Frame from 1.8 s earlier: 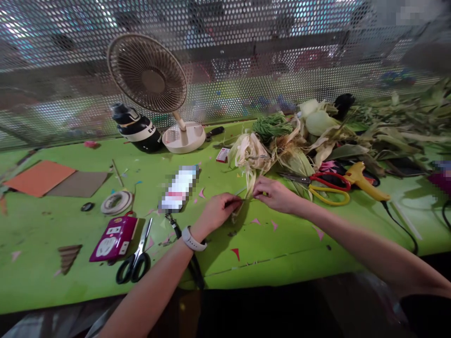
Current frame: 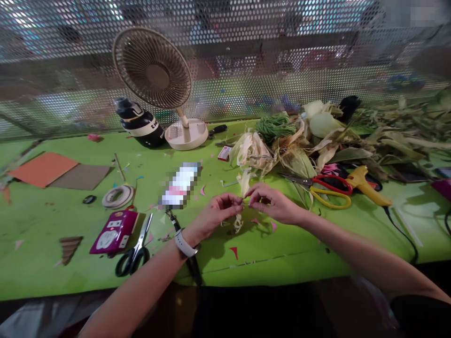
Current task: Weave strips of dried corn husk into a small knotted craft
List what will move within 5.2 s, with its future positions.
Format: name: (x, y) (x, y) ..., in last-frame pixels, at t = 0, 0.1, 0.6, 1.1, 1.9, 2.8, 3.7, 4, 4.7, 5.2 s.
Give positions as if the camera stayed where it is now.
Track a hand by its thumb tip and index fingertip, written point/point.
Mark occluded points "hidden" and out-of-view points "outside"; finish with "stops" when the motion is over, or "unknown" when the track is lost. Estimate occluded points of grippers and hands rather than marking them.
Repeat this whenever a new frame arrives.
pale corn husk strip bundle: (242, 199) (243, 200) (241, 199) (242, 200) (246, 203) (247, 204) (243, 207) (244, 207) (240, 189) (239, 213)
left hand: (243, 209)/(241, 203) (247, 213)/(244, 205) (244, 210)/(248, 208) (241, 208)/(242, 203) (243, 213)/(243, 207) (242, 211)/(241, 204) (237, 213)/(247, 204) (237, 216)/(249, 208) (231, 196)/(231, 195) (235, 198)/(231, 206)
right hand: (250, 206)/(251, 207) (247, 205)/(249, 206) (250, 207)/(236, 201) (250, 204)/(243, 204) (250, 215)/(238, 201) (250, 209)/(239, 203) (248, 205)/(237, 192) (247, 208)/(240, 207) (257, 190)/(256, 192) (250, 212)/(251, 215)

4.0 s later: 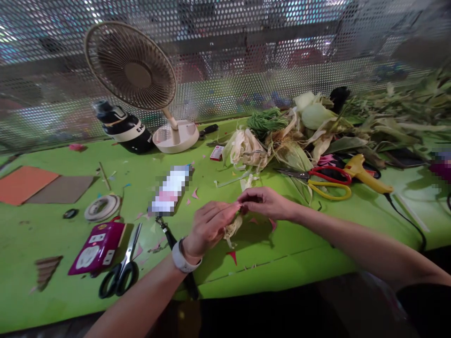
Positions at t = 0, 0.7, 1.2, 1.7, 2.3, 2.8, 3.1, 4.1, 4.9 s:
pale corn husk strip bundle: (240, 207) (234, 188) (235, 214) (240, 206) (224, 179) (228, 168) (226, 175) (240, 190) (233, 190)
left hand: (233, 217)/(244, 208) (225, 196)/(225, 195) (229, 198)/(225, 207) (220, 186)/(226, 197) (222, 192)/(228, 194) (220, 191)/(223, 184) (227, 199)/(229, 186) (217, 195)/(226, 188) (221, 194)/(225, 179)
right hand: (243, 208)/(235, 208) (252, 188)/(251, 190) (246, 212)/(247, 215) (251, 220)/(252, 223) (231, 184)/(236, 189) (235, 176)/(237, 174) (234, 172)/(234, 170) (255, 153)/(239, 169) (242, 190)/(242, 195)

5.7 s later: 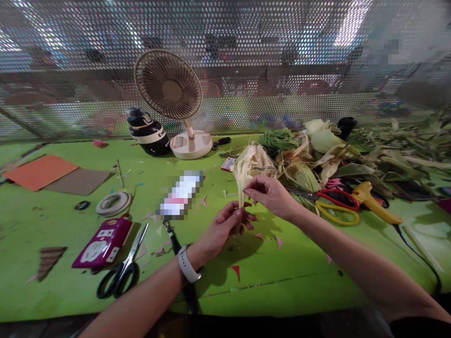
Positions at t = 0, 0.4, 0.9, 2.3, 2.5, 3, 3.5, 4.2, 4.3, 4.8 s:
pale corn husk strip bundle: (242, 185) (238, 189) (237, 185) (235, 194) (240, 194) (234, 189) (232, 192) (238, 196) (238, 196) (239, 200)
left hand: (244, 211)/(245, 209) (248, 215)/(246, 211) (242, 207)/(243, 210) (232, 201)/(236, 209) (239, 207)/(243, 216) (232, 201)/(234, 205) (241, 209)/(243, 209) (245, 212)/(247, 214) (246, 212)/(246, 214) (247, 212)/(245, 221)
right hand: (244, 191)/(248, 194) (241, 196)/(247, 200) (250, 185)/(255, 184) (244, 202)/(243, 189) (247, 199)/(245, 190) (245, 202)/(241, 197) (240, 196)/(242, 199) (241, 193)/(244, 195) (241, 190)/(242, 192) (234, 199)/(234, 199)

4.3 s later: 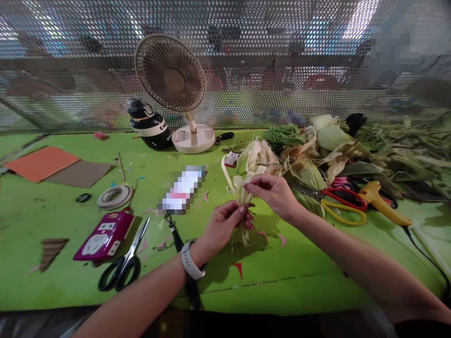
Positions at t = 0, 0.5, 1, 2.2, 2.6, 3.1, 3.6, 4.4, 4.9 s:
pale corn husk strip bundle: (242, 192) (243, 197) (234, 188) (235, 190) (234, 190) (234, 190) (233, 191) (231, 188) (231, 188)
left hand: (250, 209)/(250, 211) (250, 209)/(248, 218) (235, 198)/(236, 201) (237, 199)/(240, 201) (236, 198)/(238, 200) (238, 201)/(239, 200) (238, 202)/(241, 202) (236, 198)/(235, 202) (236, 199)/(235, 201)
right hand: (245, 186)/(246, 188) (238, 195)/(238, 195) (250, 194)/(246, 196) (251, 200)/(249, 202) (249, 202)/(248, 205) (251, 200)/(250, 203) (250, 202)/(249, 205) (258, 200)/(251, 195) (250, 198)/(248, 198)

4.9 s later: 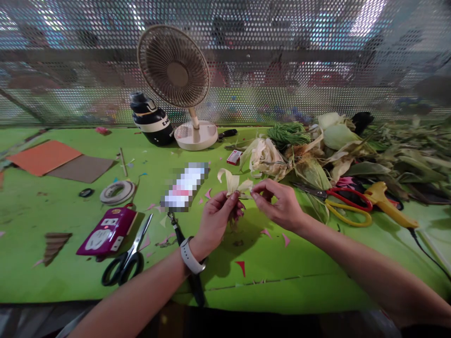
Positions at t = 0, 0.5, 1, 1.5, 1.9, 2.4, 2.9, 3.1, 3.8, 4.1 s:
pale corn husk strip bundle: (235, 186) (237, 187) (242, 190) (244, 190) (246, 192) (244, 193) stops
left hand: (240, 197)/(239, 199) (241, 197)/(240, 201) (249, 202)/(246, 207) (251, 204)/(247, 212) (254, 208)/(252, 214) (256, 212)/(253, 215) (253, 209)/(252, 210) (253, 209)/(252, 210) (255, 210)/(252, 214) (256, 211)/(253, 215)
right hand: (255, 196)/(253, 196) (251, 198)/(251, 198) (259, 190)/(257, 193) (252, 192)/(253, 201) (250, 196)/(251, 200) (249, 197)/(251, 201) (251, 200)/(254, 206) (252, 199)/(254, 203) stops

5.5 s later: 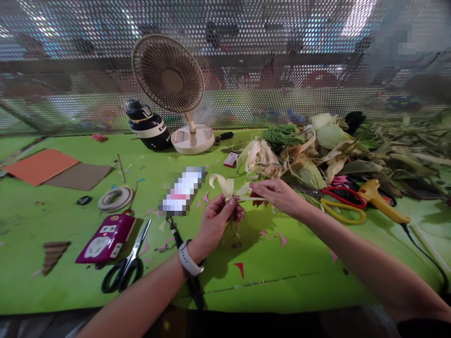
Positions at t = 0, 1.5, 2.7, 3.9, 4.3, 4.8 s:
pale corn husk strip bundle: (230, 192) (239, 191) (238, 192) (246, 195) (245, 195) (237, 192)
left hand: (239, 201)/(238, 202) (243, 204)/(244, 204) (241, 202)/(242, 207) (248, 210)/(246, 220) (249, 209)/(246, 217) (242, 202)/(243, 206)
right hand: (250, 188)/(254, 204) (248, 193)/(248, 197) (250, 189)/(251, 197) (248, 202)/(253, 204) (253, 192)/(252, 192) (249, 198)/(256, 201)

